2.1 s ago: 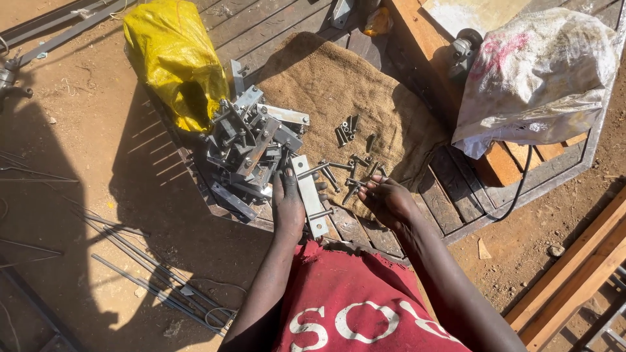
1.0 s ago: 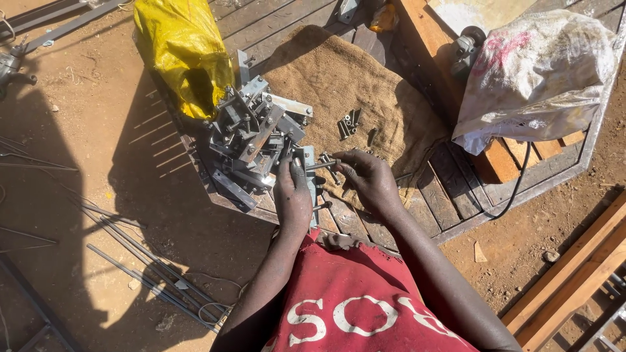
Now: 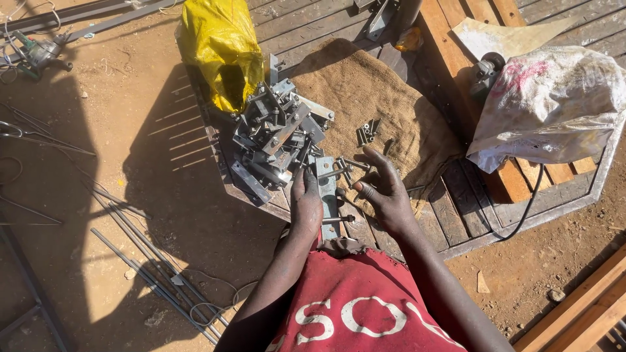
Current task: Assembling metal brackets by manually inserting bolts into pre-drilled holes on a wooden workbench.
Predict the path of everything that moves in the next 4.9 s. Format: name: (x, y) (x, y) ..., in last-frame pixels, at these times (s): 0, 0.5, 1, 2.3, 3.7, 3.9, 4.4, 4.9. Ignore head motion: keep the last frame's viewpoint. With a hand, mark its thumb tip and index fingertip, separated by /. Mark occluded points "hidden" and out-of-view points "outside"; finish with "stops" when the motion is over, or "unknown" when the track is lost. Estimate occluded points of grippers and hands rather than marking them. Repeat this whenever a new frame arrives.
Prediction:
metal angle bracket with bolts: (328, 198) (332, 200) (335, 198) (331, 181) (342, 183) (346, 180) (347, 183) (345, 213)
left hand: (307, 174)/(313, 165) (313, 174)/(318, 171) (321, 170)/(321, 167) (328, 151)/(330, 165) (340, 175)/(332, 164) (346, 172)/(340, 163) (350, 178)/(347, 170) (341, 202)/(344, 191)
right hand: (356, 184)/(366, 148) (354, 183)/(369, 169) (356, 178)/(368, 167) (367, 147)/(371, 152) (372, 148)/(373, 149) (381, 142)/(378, 145) (360, 159)/(367, 155) (346, 172)/(354, 168)

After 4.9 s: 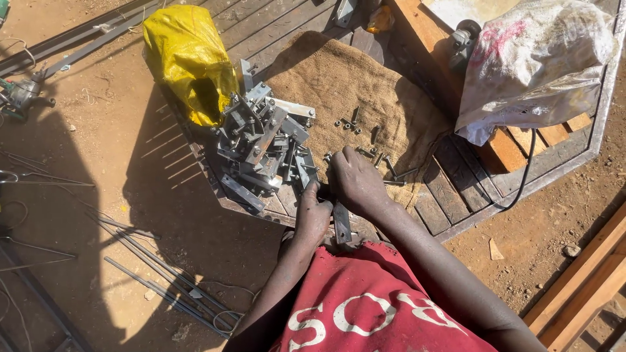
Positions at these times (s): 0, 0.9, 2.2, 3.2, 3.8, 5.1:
metal angle bracket with bolts: (338, 215) (322, 182) (317, 154) (330, 188) (336, 203) (333, 204)
left hand: (334, 203)/(336, 191) (317, 180)/(307, 180) (305, 118)/(293, 132) (311, 158)/(315, 163) (318, 158)/(332, 158) (312, 162)/(332, 163)
right hand: (332, 174)/(339, 169) (352, 198)/(353, 195) (348, 130)/(347, 127) (344, 151)/(339, 140) (363, 153)/(348, 139) (347, 145)/(347, 164)

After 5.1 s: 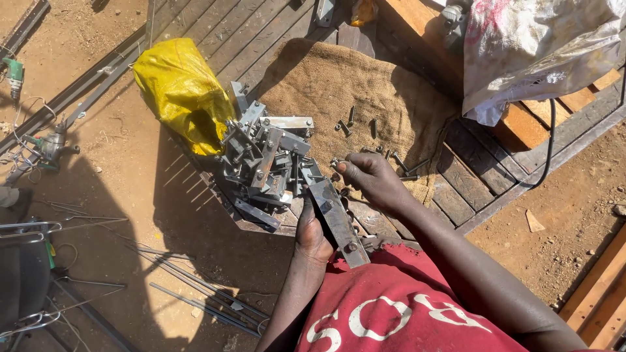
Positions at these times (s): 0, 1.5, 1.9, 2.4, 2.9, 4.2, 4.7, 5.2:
metal angle bracket with bolts: (338, 223) (333, 216) (317, 209) (334, 197) (321, 207) (327, 222) (332, 233) (332, 241)
left hand: (310, 183)/(330, 181) (303, 177)/(324, 174) (282, 181)/(304, 177) (349, 208)/(341, 186) (307, 178)/(309, 183) (308, 187)/(311, 196) (313, 208)/(317, 207) (309, 211)/(318, 220)
right hand: (340, 164)/(344, 182) (346, 183)/(351, 191) (344, 222)/(344, 220) (344, 192)/(339, 197) (352, 154)/(355, 159) (337, 190)/(332, 180) (336, 192)/(339, 212) (333, 218)/(328, 208)

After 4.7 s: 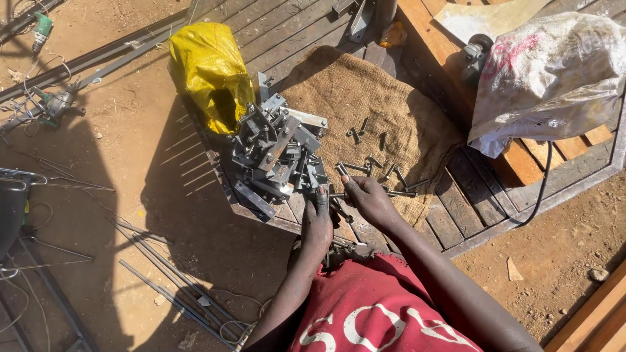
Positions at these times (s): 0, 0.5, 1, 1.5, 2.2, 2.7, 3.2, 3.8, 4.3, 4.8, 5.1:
metal angle bracket with bolts: (331, 220) (331, 227) (331, 229) (333, 227) (332, 223) (333, 225) (335, 226) (340, 232) (319, 189) (311, 174) (305, 192)
left hand: (318, 191)/(320, 194) (314, 193)/(318, 208) (314, 191)/(317, 209) (318, 190)/(320, 203) (320, 189)/(320, 199) (323, 190)/(319, 199) (325, 185)/(321, 197) (322, 198)/(330, 211) (323, 179)/(306, 158) (322, 170)/(320, 163) (265, 62)/(270, 64)
right hand: (345, 176)/(344, 197) (338, 198)/(336, 188) (333, 203)/(335, 181) (340, 198)/(349, 186) (348, 194)/(356, 198) (349, 195)/(352, 196) (344, 200)/(348, 190) (344, 196)/(350, 207) (361, 193)/(365, 193) (343, 171)/(352, 162) (348, 171)/(350, 165)

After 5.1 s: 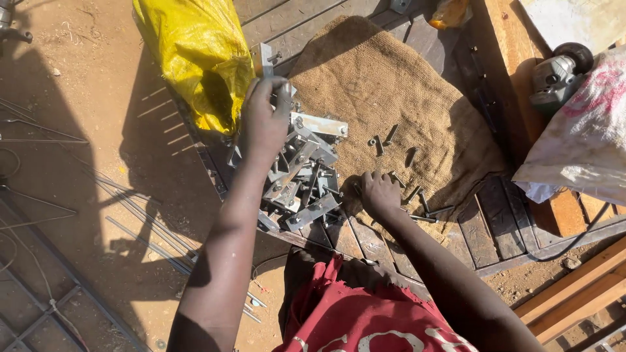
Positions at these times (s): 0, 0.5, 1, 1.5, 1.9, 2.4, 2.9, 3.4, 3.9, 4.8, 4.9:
metal angle bracket with bolts: (266, 63) (266, 47) (286, 56) (237, 0) (303, 189) (341, 242) (324, 254) (327, 253) (326, 249) (311, 227) (307, 237)
left hand: (282, 86)/(287, 84) (260, 38)/(266, 53) (290, 79)/(283, 67) outside (277, 155)/(318, 176) (329, 233)/(331, 216) (306, 243)/(304, 231) (326, 259)/(325, 257) (309, 249)/(306, 242) (295, 240)/(292, 237) (290, 257)/(285, 250)
right hand: (366, 193)/(369, 185) (364, 190)/(367, 178) (363, 195)/(367, 181) (364, 195)/(369, 188) (380, 202)/(376, 196) (383, 234)/(379, 221) (347, 288)/(347, 271) (335, 304)/(333, 287) (364, 221)/(363, 216) (369, 288)/(362, 275) (365, 295)/(357, 283)

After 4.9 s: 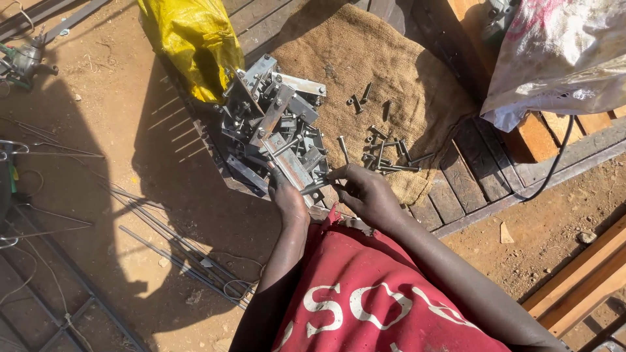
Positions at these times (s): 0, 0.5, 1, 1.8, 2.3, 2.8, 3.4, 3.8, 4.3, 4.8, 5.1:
metal angle bracket with bolts: (291, 169) (286, 175) (288, 175) (294, 173) (294, 174) (304, 176) (304, 180) (311, 174) (311, 176) (318, 178) (316, 176)
left hand: (270, 167)/(271, 177) (265, 173)/(268, 180) (266, 173)/(269, 179) (275, 172)/(276, 180) (275, 175)/(278, 185) (286, 169)/(318, 162) (310, 172)/(299, 168) (322, 164)/(310, 161) (323, 167)/(312, 164) (320, 171)/(308, 169) (329, 164)/(311, 164)
right hand: (337, 188)/(329, 175) (328, 189)/(332, 195) (329, 194)/(327, 185) (333, 195)/(333, 182) (326, 202)/(333, 178) (333, 180)/(338, 194) (381, 153)/(386, 155) (379, 164)/(378, 162) (396, 140)/(399, 137) (386, 132)/(385, 126) (372, 142)/(377, 139)

